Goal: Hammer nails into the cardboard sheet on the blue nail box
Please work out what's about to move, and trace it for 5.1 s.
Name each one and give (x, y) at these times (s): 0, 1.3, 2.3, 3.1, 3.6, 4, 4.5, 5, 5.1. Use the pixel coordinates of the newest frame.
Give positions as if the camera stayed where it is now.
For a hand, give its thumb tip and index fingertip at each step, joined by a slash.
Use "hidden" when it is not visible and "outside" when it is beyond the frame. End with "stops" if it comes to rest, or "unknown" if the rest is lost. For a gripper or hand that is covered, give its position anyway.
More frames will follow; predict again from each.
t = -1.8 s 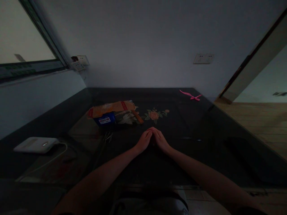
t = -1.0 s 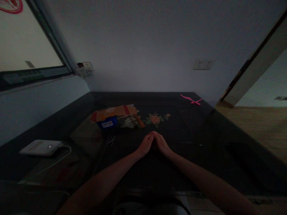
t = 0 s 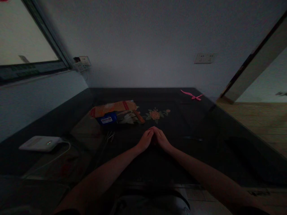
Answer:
wooden-handled hammer: (139, 116) (139, 116) (137, 113) (154, 116) (177, 125) (183, 126) stops
brown cardboard sheet with red stripes: (114, 107) (114, 107) (115, 107) (118, 106) (141, 109) (157, 112) (161, 111) stops
blue nail box: (107, 120) (107, 120) (107, 119) (110, 119) (131, 120) (145, 122) (148, 121) stops
left hand: (155, 130)/(157, 135) (154, 130)/(158, 135) (111, 119)/(113, 104) (113, 116)/(114, 104) (135, 119)/(138, 106) (150, 121)/(153, 107) (154, 121)/(157, 106) (152, 117)/(154, 102) (138, 108)/(139, 99)
right hand: (153, 128)/(148, 133) (153, 128)/(148, 132) (137, 118)/(137, 115) (158, 126)/(155, 120) (180, 135)/(177, 127) (184, 137)/(183, 128) stops

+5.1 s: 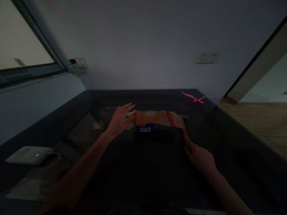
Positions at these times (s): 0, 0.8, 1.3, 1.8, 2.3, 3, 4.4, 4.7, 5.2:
left hand: (134, 117)/(135, 106) (113, 152)/(118, 139) (149, 163)/(158, 149) (152, 159)/(160, 148) (152, 158)/(159, 149) (149, 148)/(155, 146) (147, 147)/(153, 143) (146, 144)/(152, 139) (149, 128)/(151, 111)
right hand: (187, 147)/(185, 137) (187, 146)/(186, 137) (187, 146)/(185, 137) (187, 146)/(185, 137) (186, 146)/(186, 137) (185, 145)/(185, 137) (156, 153)/(151, 148) stops

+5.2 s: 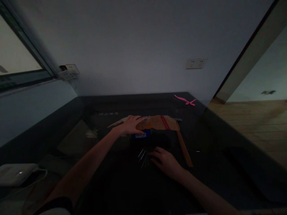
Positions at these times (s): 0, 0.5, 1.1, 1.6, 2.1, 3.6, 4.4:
wooden-handled hammer: (182, 142) (182, 142) (182, 142) (181, 140) (183, 140) (182, 139) (187, 125)
steel nail: hidden hidden hidden (139, 147) (133, 133) (134, 122) (135, 122)
left hand: (144, 134)/(146, 117) (144, 138)/(146, 120) (139, 153)/(139, 153) (136, 150)/(137, 151) (131, 135)/(133, 134) (133, 123)/(133, 121) (134, 123)/(135, 122)
right hand: (153, 159)/(149, 155) (154, 159)/(150, 156) (181, 145)/(180, 141) (179, 146)/(181, 139) (183, 146)/(184, 138) (183, 144)/(186, 140) (186, 137)/(185, 131)

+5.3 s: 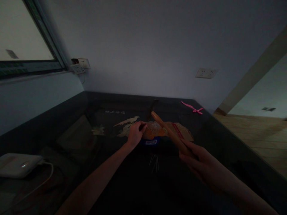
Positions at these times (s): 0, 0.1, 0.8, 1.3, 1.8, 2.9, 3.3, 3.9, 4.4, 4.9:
wooden-handled hammer: (171, 133) (173, 131) (170, 132) (167, 136) (171, 133) (169, 136) (167, 137) (167, 135) (167, 140) (198, 150)
right hand: (179, 154)/(173, 140) (179, 154)/(174, 139) (178, 154)/(172, 141) (178, 155)/(171, 141) (179, 155)/(172, 140) (178, 158)/(170, 144) (176, 159)/(169, 145) (177, 159)/(171, 144) (176, 160)/(171, 145) (203, 185)/(194, 165)

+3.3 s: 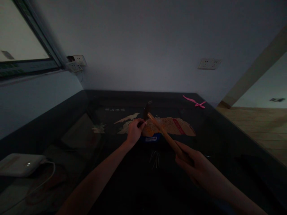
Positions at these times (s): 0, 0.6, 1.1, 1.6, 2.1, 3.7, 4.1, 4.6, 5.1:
wooden-handled hammer: (166, 135) (167, 133) (166, 137) (200, 147) (208, 157) hidden (190, 147) (181, 124) (173, 130)
left hand: (145, 123)/(145, 123) (145, 123)/(145, 123) (145, 123)/(145, 123) (146, 123)/(147, 121) (147, 139)/(147, 139) (148, 118)/(148, 117) (148, 121)/(149, 119) stops
right hand: (176, 158)/(168, 142) (176, 157)/(170, 141) (176, 158)/(170, 143) (205, 184)/(196, 163) (210, 189)/(200, 166) unknown

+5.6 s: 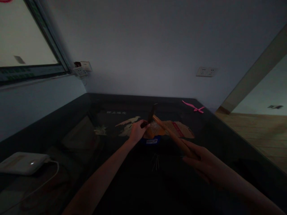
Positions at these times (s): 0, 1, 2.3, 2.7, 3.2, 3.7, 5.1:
wooden-handled hammer: (173, 136) (172, 137) (175, 135) (174, 135) (172, 140) (177, 138) (203, 155)
left hand: (149, 125)/(148, 124) (149, 125)/(148, 124) (148, 125)/(148, 125) (149, 126)/(148, 125) (148, 126)/(148, 125) (148, 127)/(148, 122) (153, 156)/(151, 156)
right hand: (183, 157)/(176, 138) (184, 157)/(175, 140) (185, 158)/(178, 139) (184, 158)/(178, 139) (184, 161)/(176, 143) (190, 163)/(181, 143) (205, 185)/(204, 169)

